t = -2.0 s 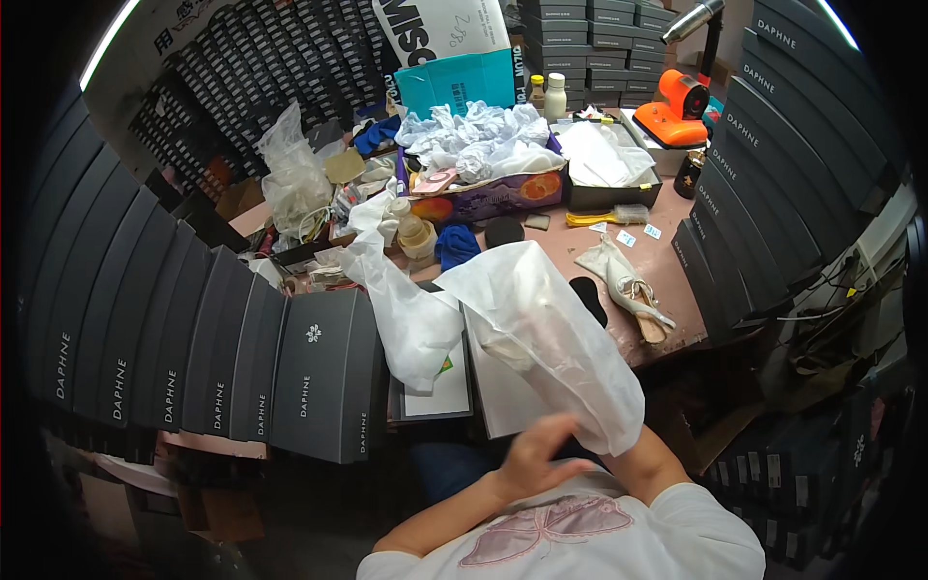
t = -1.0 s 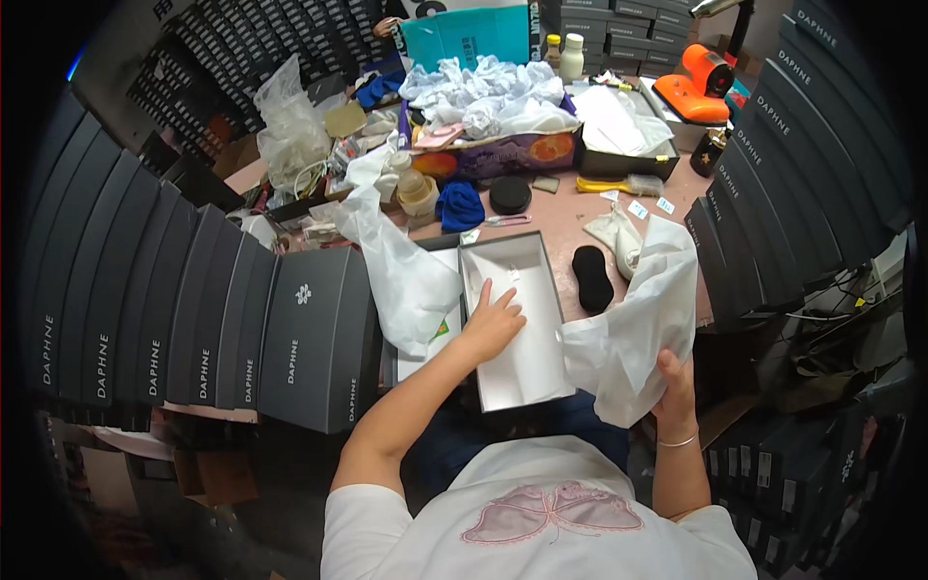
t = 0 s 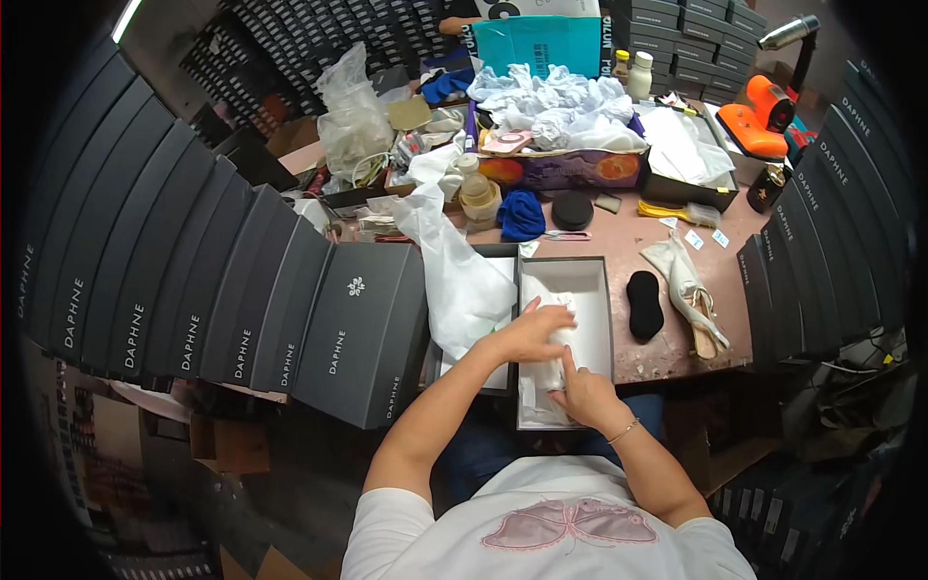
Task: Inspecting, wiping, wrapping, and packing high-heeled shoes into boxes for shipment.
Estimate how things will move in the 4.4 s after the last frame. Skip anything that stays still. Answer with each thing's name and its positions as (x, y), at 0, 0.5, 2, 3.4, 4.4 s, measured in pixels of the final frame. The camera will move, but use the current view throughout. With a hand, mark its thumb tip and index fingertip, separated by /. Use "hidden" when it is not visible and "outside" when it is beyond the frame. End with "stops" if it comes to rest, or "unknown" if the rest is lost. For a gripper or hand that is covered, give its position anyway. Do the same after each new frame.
high-heeled shoe in white dust bag: (542, 389) (561, 396) (561, 396) (561, 396) hidden
cream high-heeled shoe: (693, 302) (707, 288) (568, 386) hidden hidden
white dust bag: (458, 283) (471, 263) (484, 303) (652, 299) (559, 348)
left hand: (556, 347)/(569, 320) (449, 186)/(446, 177) (537, 362)/(541, 339) (601, 274)/(553, 209) (509, 361)/(506, 364)
right hand: (554, 396)/(571, 350) (693, 336)/(710, 294) (605, 356)/(579, 359) (701, 386)/(671, 320) (567, 360)/(571, 356)

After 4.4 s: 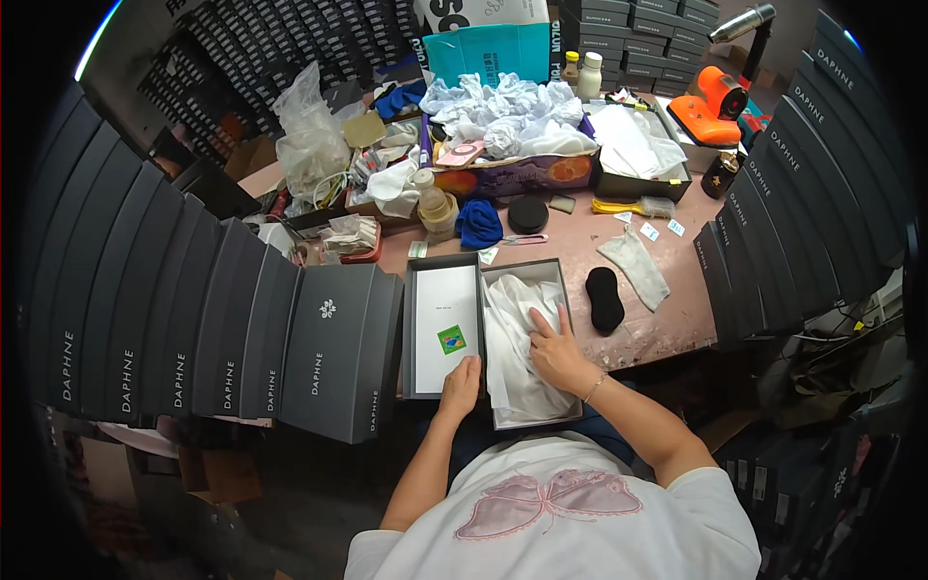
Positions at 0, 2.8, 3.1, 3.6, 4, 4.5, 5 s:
gray shoebox lid: (323, 349) (342, 337) (400, 355) (516, 317) (337, 300) (355, 335) (355, 335)
gray shoebox base: (393, 355) (395, 346) (422, 387) (514, 403) (512, 337) stops
high-heeled shoe in white dust bag: hidden hidden hidden hidden (510, 345) (518, 344) (572, 337)
left hand: (479, 361)/(477, 364) (326, 354)/(302, 344) (377, 371)/(363, 361) (448, 325)/(472, 323) (371, 366)/(362, 349) (503, 306)/(509, 283) (474, 301)/(472, 282)
right hand: (535, 356)/(538, 351) (429, 388)/(429, 327) (449, 355)/(453, 343) (575, 325)/(552, 330) (532, 346)/(529, 311) (532, 329)/(524, 318) (604, 331)/(589, 309)

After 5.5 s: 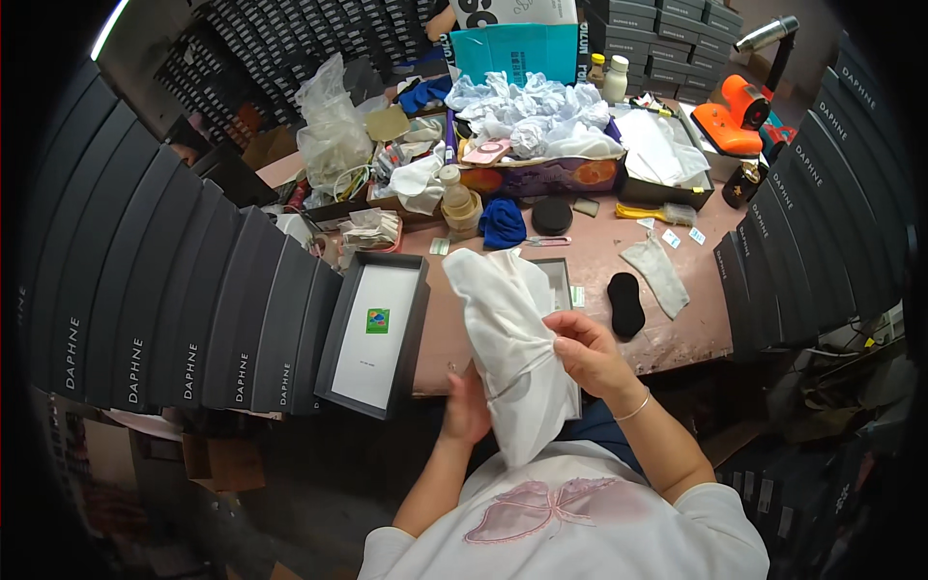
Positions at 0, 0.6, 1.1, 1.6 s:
high-heeled shoe in white dust bag: (510, 352) (505, 369) (514, 378) (502, 348)
left hand: (474, 375)/(505, 347) (492, 355)/(500, 340) (493, 359)/(503, 344) (423, 347)/(459, 319)
right hand: (551, 343)/(539, 323) (526, 363)/(519, 340) (504, 333)/(511, 324) (554, 377)/(546, 344)

